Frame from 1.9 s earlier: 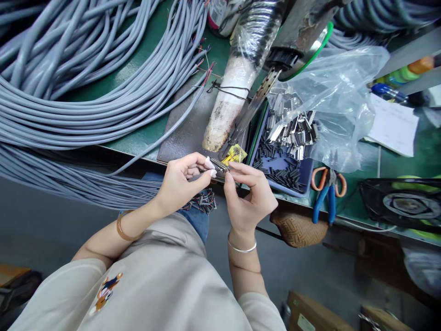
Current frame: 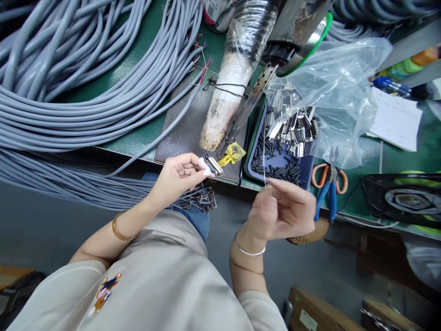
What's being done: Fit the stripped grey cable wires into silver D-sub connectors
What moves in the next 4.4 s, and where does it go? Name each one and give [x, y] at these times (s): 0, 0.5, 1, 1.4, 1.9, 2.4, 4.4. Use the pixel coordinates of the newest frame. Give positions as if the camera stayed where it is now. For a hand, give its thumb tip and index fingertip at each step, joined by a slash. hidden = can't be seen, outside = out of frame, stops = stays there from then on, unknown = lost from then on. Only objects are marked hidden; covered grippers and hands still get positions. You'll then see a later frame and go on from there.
silver D-sub connector: [214, 165] [215, 160] [219, 157] [220, 157] [219, 159] [220, 158] hidden
grey cable with stripped wires: [189, 103] [189, 103] [189, 103] [189, 103] [189, 103] [189, 103] [171, 113]
left hand: [218, 172]/[204, 172] [214, 167]/[205, 166] [213, 162]/[210, 164] [213, 163]/[211, 164] [213, 164]/[210, 166] [214, 165]/[212, 166] [169, 124]/[168, 118]
right hand: [263, 189]/[267, 180] [221, 175]/[221, 178] [222, 168]/[223, 173] [223, 170]/[225, 176] [222, 171]/[223, 175] [225, 171]/[226, 177] [241, 198]/[251, 186]

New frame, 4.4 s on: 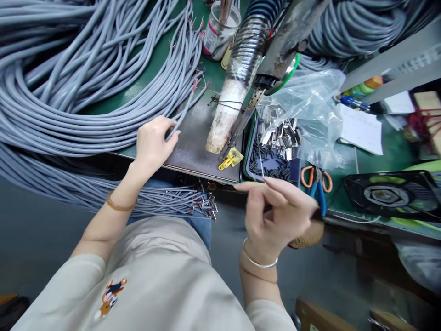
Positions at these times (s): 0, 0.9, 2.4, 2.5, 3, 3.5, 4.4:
grey cable with stripped wires: [178, 123] [221, 189] [207, 184] [206, 184] [206, 187] [201, 188] [200, 187]
thin solder wire: [261, 165] [236, 167] [237, 169] [237, 169] [232, 167] stops
left hand: [177, 133]/[176, 127] [231, 197]/[224, 193] [215, 184]/[217, 186] [216, 183]/[217, 187] [213, 185]/[214, 189] [215, 184]/[209, 185] [213, 183]/[208, 186]
right hand: [245, 192]/[254, 180] [235, 180]/[230, 185] [225, 183]/[220, 183] [224, 183]/[219, 183] [221, 182]/[218, 186] [221, 180]/[219, 183] [223, 180]/[220, 181]

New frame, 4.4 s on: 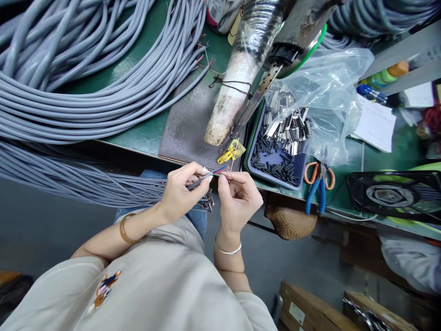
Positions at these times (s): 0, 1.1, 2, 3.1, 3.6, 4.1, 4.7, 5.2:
left hand: [211, 178]/[205, 180] [210, 179]/[207, 182] [209, 182]/[207, 184] [210, 182]/[207, 187] [210, 183]/[212, 190] [209, 183]/[212, 190] [210, 179]/[211, 178] [216, 178]/[209, 175]
right hand: [222, 175]/[218, 176] [222, 174]/[221, 174] [218, 181]/[218, 179] [220, 177]/[218, 180] [227, 178]/[224, 182] [223, 175]/[223, 180] [213, 190]/[207, 188] [219, 186]/[213, 185]

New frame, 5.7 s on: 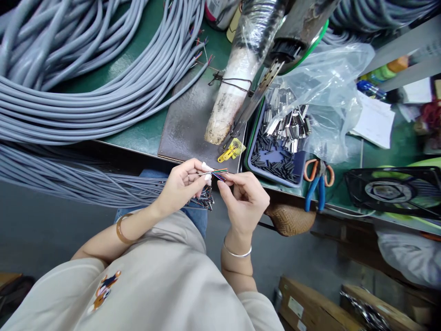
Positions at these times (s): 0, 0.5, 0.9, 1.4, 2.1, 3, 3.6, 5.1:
grey cable with stripped wires: [198, 175] [199, 176] [200, 175] [200, 179] [195, 171] [218, 251] [139, 171] [200, 165]
thin solder wire: [240, 163] [233, 160] [234, 160] [235, 161] hidden [286, 161] hidden hidden
left hand: [216, 178]/[208, 173] [217, 179]/[210, 176] [219, 181]/[214, 176] [222, 180]/[213, 179] [211, 174]/[200, 172] [223, 258]/[222, 274] [144, 151]/[135, 148] [216, 169]/[204, 164]
right hand: [219, 180]/[219, 178] [222, 178]/[222, 180] [222, 177]/[221, 177] [220, 178]/[219, 179] [210, 186]/[206, 186] [276, 180]/[279, 181] [291, 153]/[292, 155] [289, 155]/[293, 162]

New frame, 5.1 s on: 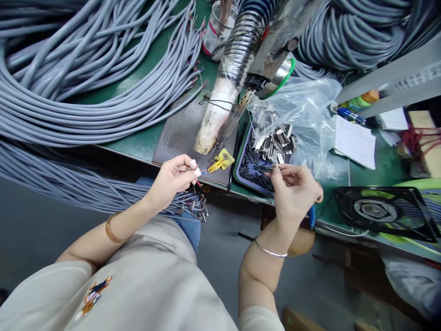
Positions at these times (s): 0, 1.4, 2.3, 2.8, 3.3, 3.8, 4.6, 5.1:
silver D-sub connector: [270, 172] [214, 167] [217, 165] [215, 166] stops
left hand: [203, 176]/[194, 171] [209, 169]/[198, 169] [209, 168]/[201, 168] [209, 169]/[199, 168] stops
right hand: [273, 169]/[278, 176] [215, 178]/[216, 184] [214, 174]/[217, 180] [215, 175]/[217, 180] [213, 172]/[214, 175] [213, 174]/[215, 180] [208, 173]/[211, 178] [235, 180]/[242, 174]

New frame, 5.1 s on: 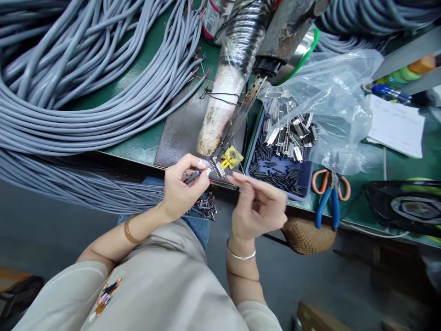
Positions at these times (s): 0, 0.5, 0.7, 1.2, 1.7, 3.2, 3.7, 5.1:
left hand: [210, 172]/[204, 173] [210, 169]/[210, 171] [210, 169]/[210, 172] [210, 173]/[206, 172] [212, 180]/[206, 178] [216, 184]/[204, 179] [215, 180]/[206, 180] [209, 169]/[205, 172]
right hand: [243, 183]/[251, 177] [220, 175]/[222, 177] [219, 176]/[222, 179] [217, 180]/[219, 187] [225, 184]/[226, 190] [220, 186]/[222, 189] [217, 180]/[219, 184] [218, 175]/[220, 179]

